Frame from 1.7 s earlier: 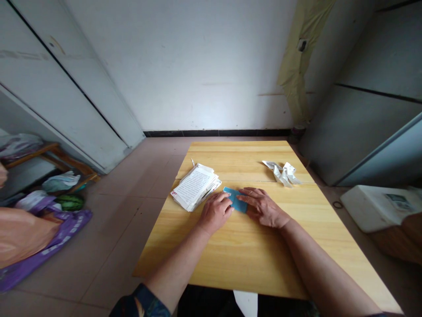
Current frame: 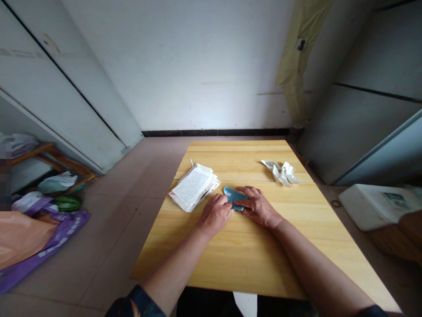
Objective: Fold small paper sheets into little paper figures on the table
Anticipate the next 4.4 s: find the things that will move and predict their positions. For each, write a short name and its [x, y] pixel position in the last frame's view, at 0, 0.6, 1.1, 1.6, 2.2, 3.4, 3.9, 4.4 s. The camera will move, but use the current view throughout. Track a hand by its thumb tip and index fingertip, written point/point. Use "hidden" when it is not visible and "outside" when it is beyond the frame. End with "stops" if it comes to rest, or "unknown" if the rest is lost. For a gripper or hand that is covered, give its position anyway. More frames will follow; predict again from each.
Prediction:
left hand: [231, 206]/[231, 209] [230, 206]/[231, 210] [228, 205]/[231, 207] [229, 205]/[233, 203] [232, 206]/[235, 207] stops
right hand: [238, 209]/[233, 204] [237, 199]/[240, 203] [238, 197]/[242, 201] [238, 198]/[243, 200] [238, 198]/[244, 197] [239, 201]/[244, 183] [245, 200]/[251, 182] [253, 193]/[247, 184]

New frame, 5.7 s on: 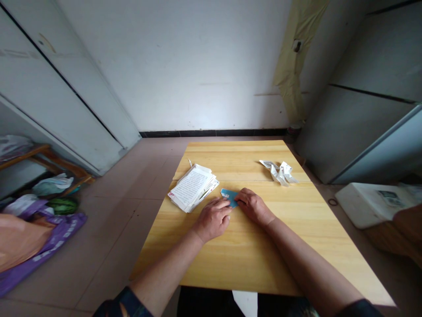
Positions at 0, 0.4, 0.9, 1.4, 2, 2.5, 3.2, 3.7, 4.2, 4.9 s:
left hand: [227, 214]/[235, 212] [232, 217]/[236, 211] [235, 218]/[239, 213] [235, 218]/[239, 213] [236, 217]/[237, 215] [236, 217]/[237, 217] [236, 217]/[237, 216] [235, 217]/[238, 213] [235, 218]/[237, 212] [230, 215]/[239, 210]
right hand: [238, 200]/[235, 204] [239, 198]/[238, 190] [238, 199]/[237, 192] [239, 198]/[239, 196] [236, 199]/[235, 191] [237, 199]/[236, 194] [239, 194]/[234, 196] [240, 197]/[235, 193] [237, 197]/[237, 198] [241, 196]/[238, 197]

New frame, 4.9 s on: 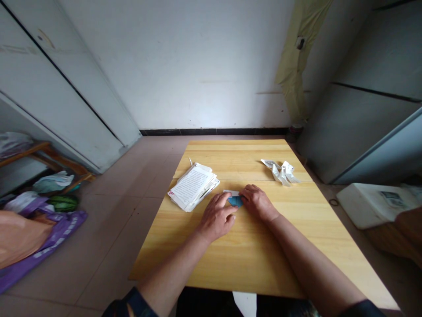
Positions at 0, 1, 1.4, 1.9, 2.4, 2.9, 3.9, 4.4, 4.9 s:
left hand: [231, 215]/[239, 210] [231, 216]/[238, 209] [236, 213]/[239, 199] [237, 213]/[239, 198] [238, 213]/[239, 198] [237, 213]/[238, 199] [233, 198]/[231, 201] [232, 200]/[232, 191] [230, 201]/[232, 194]
right hand: [242, 196]/[238, 197] [245, 203]/[240, 202] [246, 204]/[240, 201] [253, 200]/[248, 195] [252, 197]/[248, 199] [241, 203]/[237, 197] [246, 198]/[248, 201] [248, 199]/[244, 190] [249, 199]/[245, 191]

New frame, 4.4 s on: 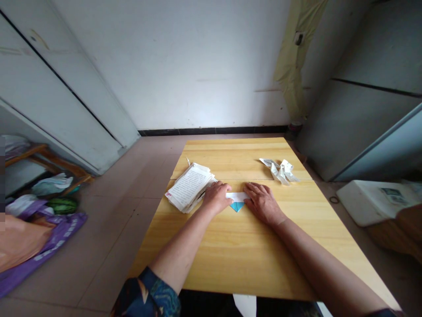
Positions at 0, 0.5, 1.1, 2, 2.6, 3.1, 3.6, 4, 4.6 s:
blue and white paper sheet: [237, 201] [238, 201] [238, 185] [236, 189] stops
left hand: [231, 200]/[230, 191] [229, 201]/[231, 194] [230, 187]/[233, 187] [228, 194]/[233, 195] [226, 192]/[230, 196] stops
right hand: [247, 198]/[242, 190] [248, 199]/[244, 190] [242, 185]/[240, 187] [242, 195]/[241, 195] [246, 193]/[246, 196] [247, 191]/[249, 194] [247, 188]/[249, 192] stops

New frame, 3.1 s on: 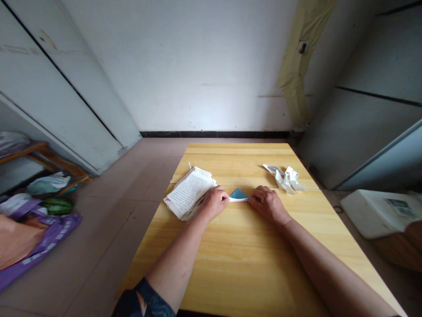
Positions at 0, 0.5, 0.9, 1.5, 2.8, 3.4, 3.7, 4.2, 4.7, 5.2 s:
left hand: [227, 198]/[229, 202] [229, 196]/[226, 203] [230, 195]/[227, 198] [229, 196]/[227, 194] [241, 212]/[248, 202] [231, 214]/[238, 203] stops
right hand: [250, 198]/[252, 202] [250, 196]/[252, 200] [252, 196]/[254, 200] [253, 197]/[253, 197] [254, 197]/[253, 198] [254, 197]/[253, 198] [255, 197]/[254, 198] [246, 195]/[248, 190] [249, 197]/[249, 190] [251, 197]/[246, 193]

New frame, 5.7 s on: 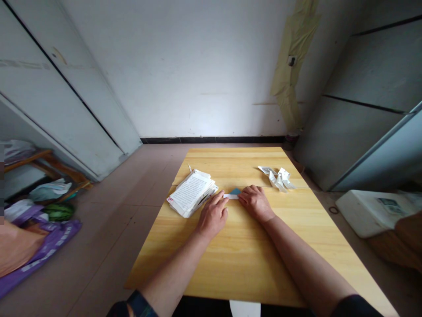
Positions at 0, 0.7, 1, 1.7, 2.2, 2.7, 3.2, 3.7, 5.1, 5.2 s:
blue and white paper sheet: [235, 194] [240, 189] [240, 190] [233, 186] [233, 186] [235, 188] [235, 188] [236, 189] [244, 192] [246, 193]
left hand: [224, 208]/[230, 199] [237, 193]/[233, 181] [232, 194]/[230, 182] [237, 187]/[232, 179] [238, 190]/[233, 180] [239, 191]/[234, 181] [239, 192]/[235, 182] [240, 193]/[236, 181] [237, 196]/[239, 183] [238, 197]/[238, 183]
right hand: [239, 198]/[239, 200] [248, 191]/[247, 195] [239, 195]/[242, 190] [240, 193]/[236, 189] [239, 194]/[237, 189] [241, 195]/[239, 192] stops

